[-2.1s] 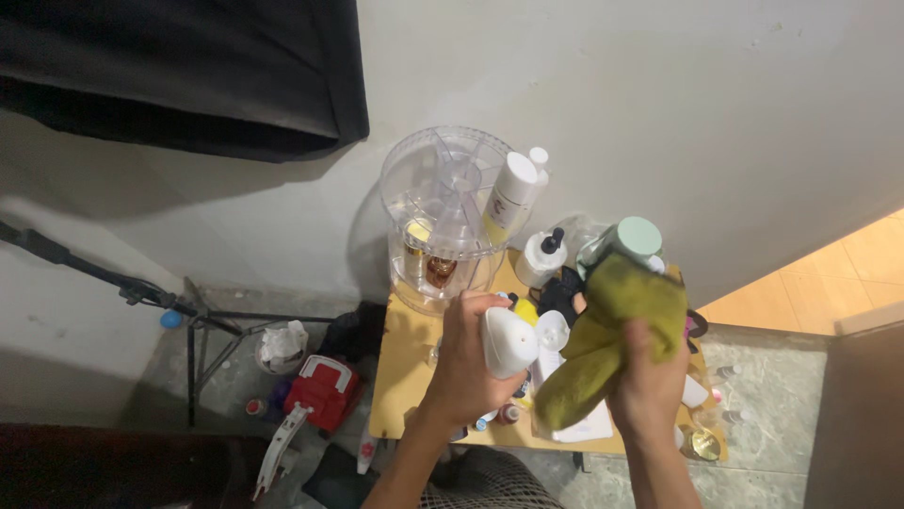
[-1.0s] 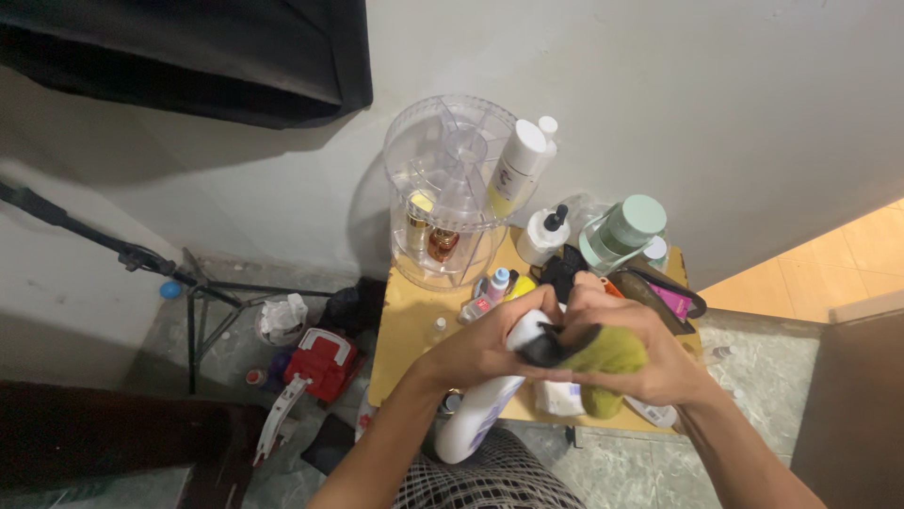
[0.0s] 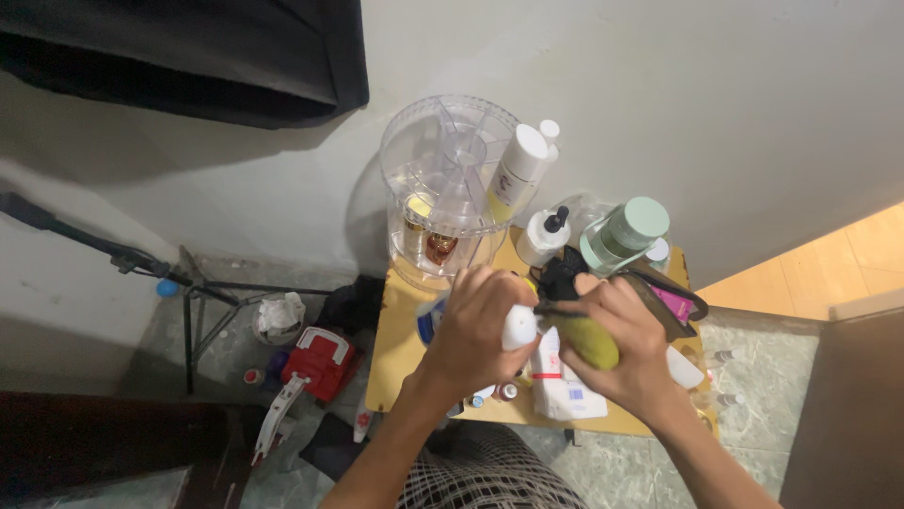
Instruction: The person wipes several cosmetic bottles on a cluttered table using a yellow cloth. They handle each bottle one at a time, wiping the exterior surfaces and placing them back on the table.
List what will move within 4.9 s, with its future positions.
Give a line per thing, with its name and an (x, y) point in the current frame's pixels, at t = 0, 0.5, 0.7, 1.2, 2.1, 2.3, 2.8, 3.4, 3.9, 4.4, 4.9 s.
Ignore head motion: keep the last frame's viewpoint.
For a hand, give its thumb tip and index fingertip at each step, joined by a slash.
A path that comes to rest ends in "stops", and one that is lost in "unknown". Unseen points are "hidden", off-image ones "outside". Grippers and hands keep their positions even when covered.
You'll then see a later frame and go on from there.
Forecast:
yellow cloth with dark edging: (586, 339) (603, 365) (596, 326) (564, 360) (599, 356) (599, 364) (596, 363) (609, 352) (575, 384) (540, 373) (565, 386)
white Marina lotion bottle with blue label: (517, 331) (508, 315) (507, 313) (513, 327) (525, 341) (528, 345) (529, 352) (508, 334) (507, 360) (496, 320) (533, 293)
left hand: (536, 332)/(527, 299) (528, 321)/(517, 290) (527, 316)/(515, 288) (514, 334)/(520, 300) (537, 339)/(533, 312) (543, 347)/(535, 318) (539, 358)/(538, 332) (533, 332)/(515, 297) (505, 275)/(501, 264) (477, 242)/(488, 229) (545, 283)/(550, 245)
right hand: (564, 346)/(560, 308) (586, 310)/(572, 310) (598, 311)/(591, 287) (554, 360)/(545, 317) (567, 352)/(579, 315) (572, 364)/(575, 326) (573, 368)/(570, 338) (588, 330)/(600, 302) (633, 288)/(573, 285) (490, 380)/(516, 293) (505, 347)/(548, 269)

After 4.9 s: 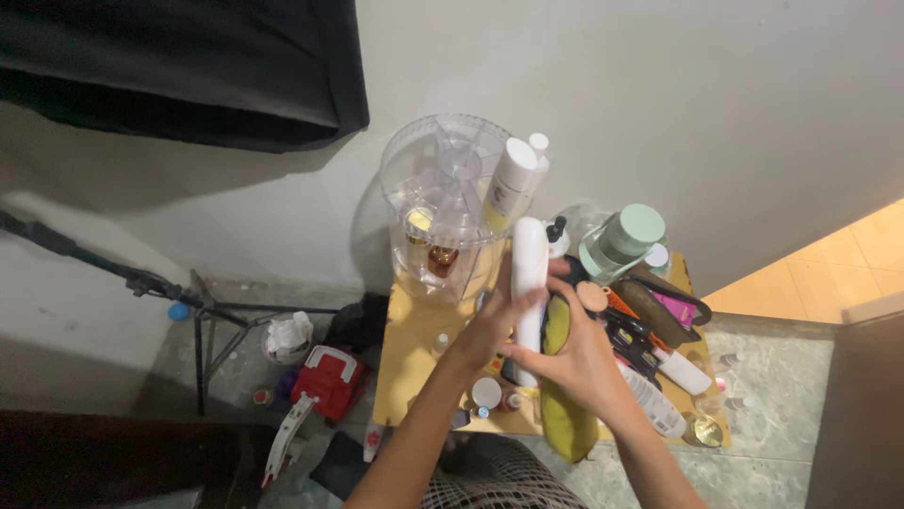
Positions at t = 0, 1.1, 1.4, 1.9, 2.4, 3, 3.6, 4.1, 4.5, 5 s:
yellow cloth with dark edging: (564, 389) (532, 302) (509, 313) (498, 358) (504, 423) (541, 389) (542, 381) (523, 337) (498, 373) (510, 406)
white Marina lotion bottle with blue label: (528, 300) (489, 325) (492, 326) (498, 302) (500, 302) (494, 291) (496, 288) (491, 283) (470, 266) (463, 271)
left hand: (539, 289)/(543, 253) (470, 276)/(528, 297) (478, 279)/(528, 286) (497, 266)/(510, 251) (512, 267)/(500, 234) (503, 260)/(488, 229) (492, 243)/(477, 223) (487, 240)/(458, 216) (480, 232)/(439, 204) (472, 249)/(420, 226)
right hand: (504, 352)/(542, 277) (487, 332)/(484, 296) (511, 329)/(508, 300) (496, 393)/(478, 367) (510, 384)/(494, 360) (597, 302)/(582, 295) (536, 365)/(528, 391) (532, 269)/(534, 214) (498, 329)/(494, 278) (498, 297)/(503, 292)

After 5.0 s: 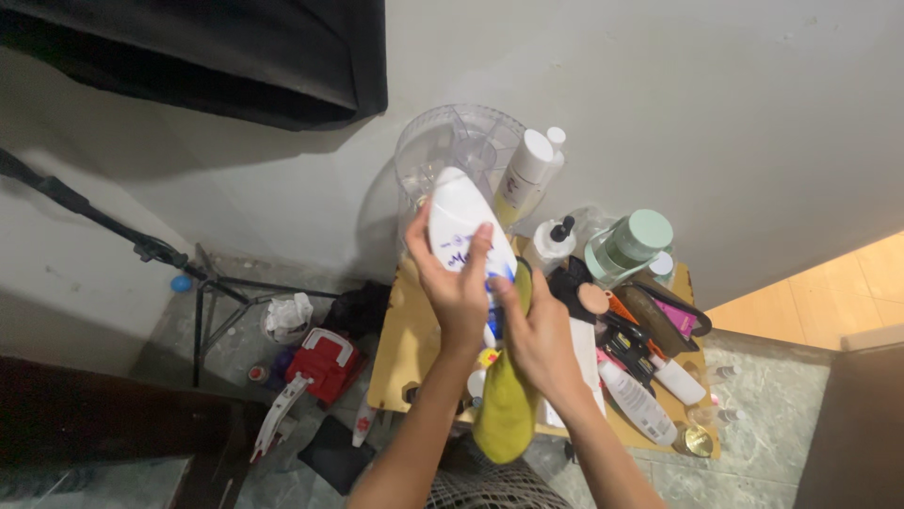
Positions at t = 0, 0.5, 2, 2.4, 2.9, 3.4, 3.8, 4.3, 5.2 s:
yellow cloth with dark edging: (508, 389) (584, 302) (541, 322) (546, 342) (558, 265) (505, 340) (542, 325) (537, 399) (503, 363)
white Marina lotion bottle with blue label: (473, 252) (501, 262) (485, 247) (471, 251) (490, 255) (476, 233) (476, 225) (512, 247) (508, 231)
left hand: (484, 231)/(435, 204) (509, 232)/(481, 202) (475, 211)/(454, 208) (453, 211)/(437, 212) (483, 246)/(511, 220) (473, 224)/(504, 198) (468, 221)/(507, 196) (449, 215)/(548, 218) (477, 252)/(528, 247)
right hand: (506, 282)/(510, 278) (647, 208)/(620, 228) (496, 305)/(514, 283) (590, 308)/(577, 323) (552, 254)/(574, 225) (510, 357)/(507, 336) (556, 299)/(562, 270) (589, 307)/(585, 268) (516, 242)/(559, 172)

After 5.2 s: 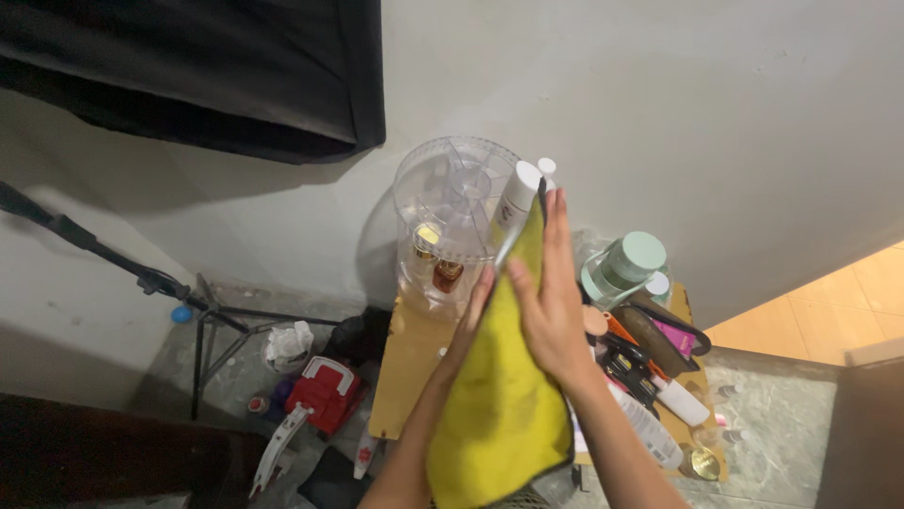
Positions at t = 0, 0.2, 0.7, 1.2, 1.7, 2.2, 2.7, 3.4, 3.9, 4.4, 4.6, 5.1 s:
yellow cloth with dark edging: (504, 382) (479, 400) (493, 370) (521, 376) (512, 383) (487, 361) (615, 291) (572, 273) (569, 278) (582, 289) (600, 298) (653, 349)
white Marina lotion bottle with blue label: (506, 254) (490, 259) (505, 251) (523, 267) (484, 276) (472, 253) (492, 104) (532, 123) (536, 134) (544, 136) stops
left hand: (476, 275)/(525, 269) (458, 271)/(502, 271) (489, 264)/(504, 252) (524, 300)/(526, 246) (504, 287)/(496, 262) (449, 227)/(470, 212) (500, 68)/(496, 52) (541, 112)/(534, 100) (535, 123)/(538, 110) (521, 127)/(520, 112) (470, 151)/(456, 133) (477, 332)/(452, 310)
right hand: (512, 265)/(550, 199) (477, 341)/(494, 272) (506, 312)/(535, 247) (582, 277)/(545, 254) (518, 279)/(499, 252) (521, 277)/(527, 259) (627, 242)/(617, 211) (584, 217)/(583, 196) (580, 228)/(580, 208) (603, 237)/(603, 216) (628, 250)/(629, 226) (694, 305)/(703, 315)

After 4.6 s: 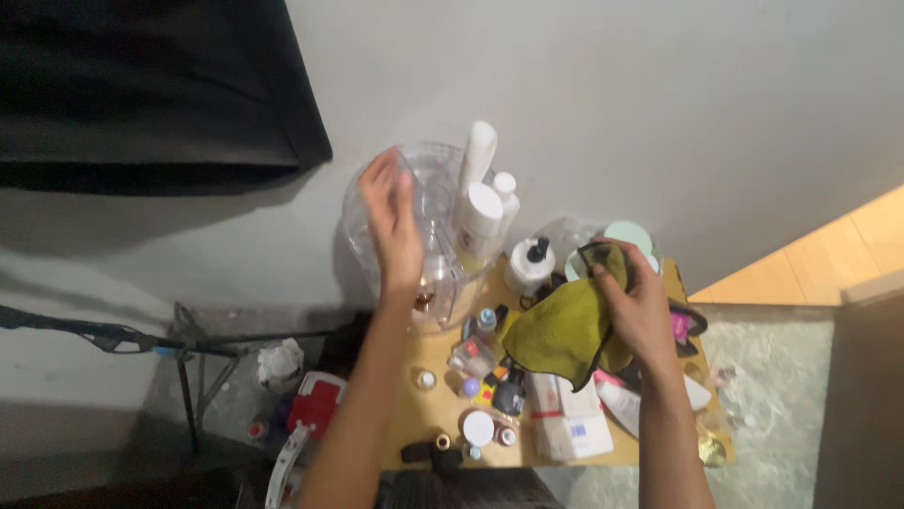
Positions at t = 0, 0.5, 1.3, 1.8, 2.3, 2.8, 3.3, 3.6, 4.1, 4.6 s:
yellow cloth with dark edging: (568, 325) (630, 372) outside (632, 479) (641, 447) outside outside (710, 502) outside (790, 476)
white bottle with pink flower label: (619, 403) (619, 403) (619, 403) (607, 394) (608, 377) (653, 401) (625, 394) (672, 379) (714, 387) outside
left hand: (403, 181)/(388, 157) (447, 360)/(418, 339) (520, 405)/(500, 377) (505, 437)/(489, 413) (565, 426)/(542, 407) (660, 421)/(637, 383) (602, 388)/(659, 406) (657, 401)/(703, 393) (642, 434)/(664, 430) outside
right hand: (594, 270)/(593, 242) (671, 322)/(682, 330) (649, 471)/(649, 448) (611, 423)/(635, 384) (612, 405)/(638, 355) (664, 456)/(672, 397) outside/(865, 361) (739, 430)/(773, 366) (758, 451)/(770, 391) (820, 412)/(765, 408)

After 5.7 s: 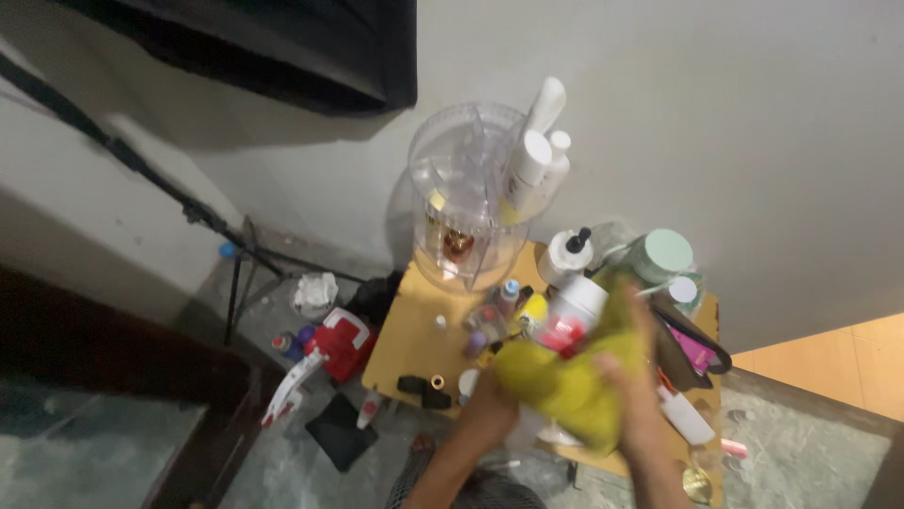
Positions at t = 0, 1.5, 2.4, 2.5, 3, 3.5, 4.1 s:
yellow cloth with dark edging: (582, 375) (532, 366) (532, 353) (535, 352) (493, 352) (459, 342) (486, 340)
white bottle with pink flower label: (568, 328) hidden (486, 412) (479, 415) hidden hidden hidden
left hand: (545, 373)/(543, 346) (524, 392)/(545, 368) (520, 387)/(524, 400) (506, 353)/(527, 394) (485, 308)/(527, 321) (463, 309)/(493, 311) (482, 314)/(509, 311)
right hand: (600, 356)/(633, 286) (599, 298)/(578, 289) (611, 282)/(588, 295) (609, 263)/(576, 285) (508, 268)/(525, 235) (466, 258)/(477, 219) (514, 251)/(527, 216)

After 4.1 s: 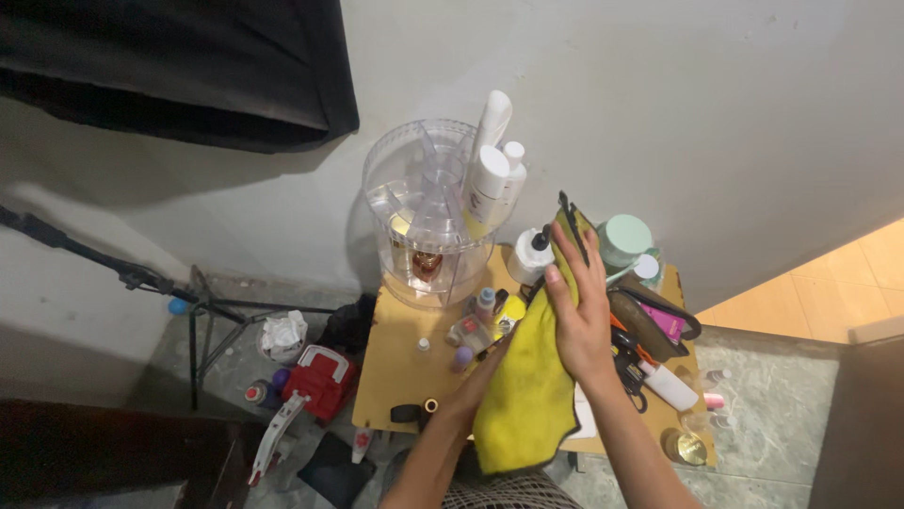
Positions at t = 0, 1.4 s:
yellow cloth with dark edging: (534, 370) (646, 382)
left hand: (512, 334)/(534, 324) (563, 394)/(591, 379)
right hand: (549, 274)/(553, 235) (661, 267)/(624, 268)

